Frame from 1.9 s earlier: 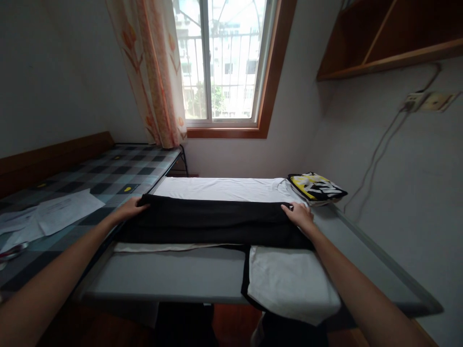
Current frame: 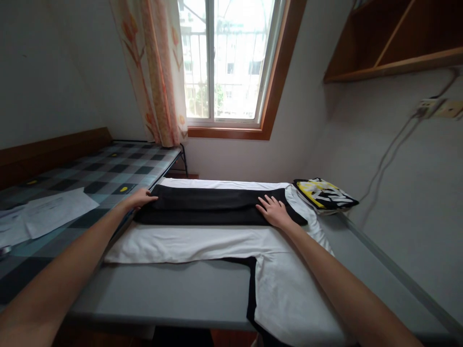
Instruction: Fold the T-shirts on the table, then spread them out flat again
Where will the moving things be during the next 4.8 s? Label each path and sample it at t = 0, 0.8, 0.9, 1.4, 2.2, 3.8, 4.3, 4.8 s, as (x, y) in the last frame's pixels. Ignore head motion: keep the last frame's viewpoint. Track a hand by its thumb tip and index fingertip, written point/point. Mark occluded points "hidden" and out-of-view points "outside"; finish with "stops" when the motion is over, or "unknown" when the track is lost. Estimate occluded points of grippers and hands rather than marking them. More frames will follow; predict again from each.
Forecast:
black T-shirt: (219, 207) (239, 208) (241, 208) (242, 208) (241, 208) hidden (242, 208) (226, 208)
left hand: (160, 197)/(153, 200) (215, 200)/(211, 198) (217, 200)/(214, 197) (212, 192)/(208, 185) (222, 202)/(219, 196) (228, 205)/(228, 197) stops
right hand: (258, 205)/(259, 197) (261, 208)/(260, 200) (260, 209)/(259, 201) (252, 211)/(251, 201) (249, 214)/(248, 203) unknown

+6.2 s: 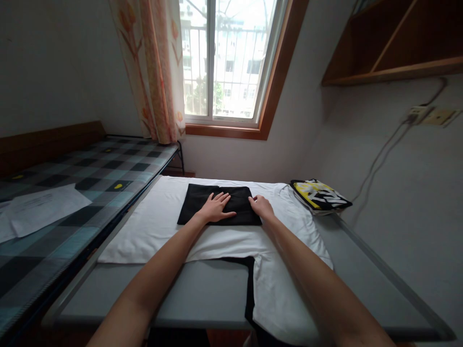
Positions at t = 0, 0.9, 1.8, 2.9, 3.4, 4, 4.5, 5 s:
black T-shirt: (221, 206) (259, 210) (236, 207) (242, 206) (246, 205) stops
left hand: (236, 214)/(232, 197) (241, 220)/(242, 206) (231, 202)/(233, 194) (223, 195)/(222, 186) (227, 199)/(227, 196) (225, 196)/(222, 200) (224, 197)/(222, 201) (221, 199)/(221, 201)

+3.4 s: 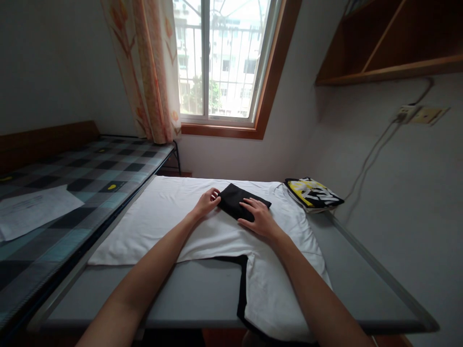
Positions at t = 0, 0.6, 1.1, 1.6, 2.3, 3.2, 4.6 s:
black T-shirt: (240, 203) (240, 202) (243, 202) (242, 203) (244, 206) (239, 200) (315, 188)
left hand: (221, 198)/(221, 195) (220, 195)/(217, 199) (219, 197)/(217, 200) (216, 198)/(216, 200) (231, 207)/(235, 199) (249, 217)/(252, 215) (247, 223)/(249, 225)
right hand: (241, 218)/(239, 204) (242, 219)/(241, 215) (224, 201)/(228, 191) (233, 218)/(239, 201) (253, 211)/(256, 200) (265, 203)/(267, 221) (318, 197)/(326, 194)

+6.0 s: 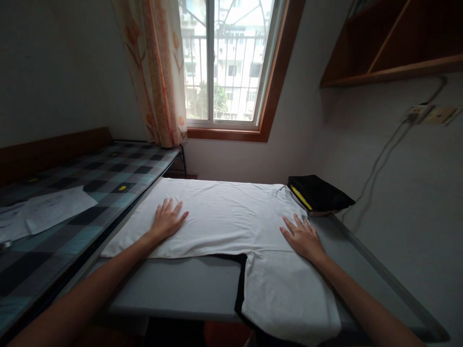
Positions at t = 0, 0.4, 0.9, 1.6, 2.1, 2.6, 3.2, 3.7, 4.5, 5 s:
white T-shirt: (224, 219) (226, 217) (224, 211) (223, 199) (221, 203) stops
black T-shirt: (241, 285) (241, 285) (241, 273) (239, 242) (237, 247) (236, 255) (272, 263) stops
left hand: (186, 215)/(182, 204) (168, 218)/(163, 206) unknown
right hand: (282, 228)/(284, 217) (281, 227)/(283, 216) (271, 214)/(273, 204) (264, 198)/(267, 191) unknown

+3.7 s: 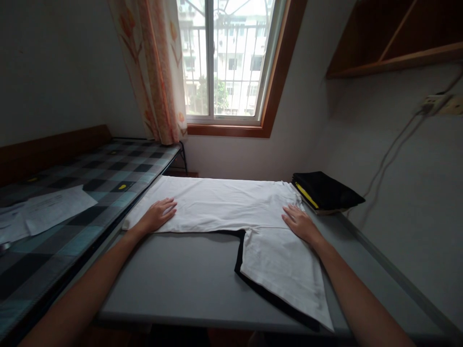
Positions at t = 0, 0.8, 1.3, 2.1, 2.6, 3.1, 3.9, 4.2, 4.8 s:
white T-shirt: (224, 206) (221, 204) (222, 205) (219, 204) (217, 205) stops
left hand: (176, 211)/(177, 205) (242, 238)/(255, 234) (258, 259)/(262, 260) (246, 214)/(246, 211) (244, 218)/(246, 208) (246, 216)/(244, 206) (243, 213)/(239, 200) (246, 215)/(246, 212) (252, 227)/(253, 224)
right hand: (284, 215)/(282, 209) (295, 211)/(291, 211) (293, 210)/(290, 211) (293, 213)/(289, 210) (282, 212)/(279, 207) (268, 198)/(264, 195) (291, 208)/(292, 210) stops

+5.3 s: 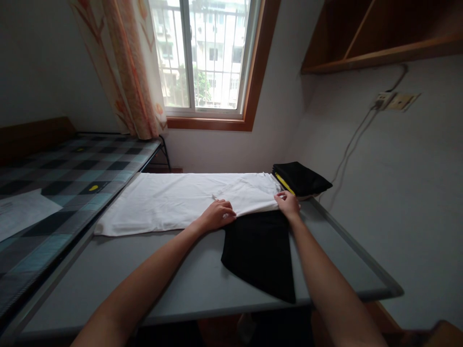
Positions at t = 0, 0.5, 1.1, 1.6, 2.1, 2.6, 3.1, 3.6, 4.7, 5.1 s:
right hand: (276, 195)/(277, 196) (242, 208)/(247, 213) (273, 198)/(276, 201) (275, 199)/(278, 201) (277, 199)/(277, 201) (277, 200)/(277, 201) (277, 200)/(277, 201) (277, 200)/(276, 201) (243, 208)/(250, 215) (272, 201)/(272, 206)

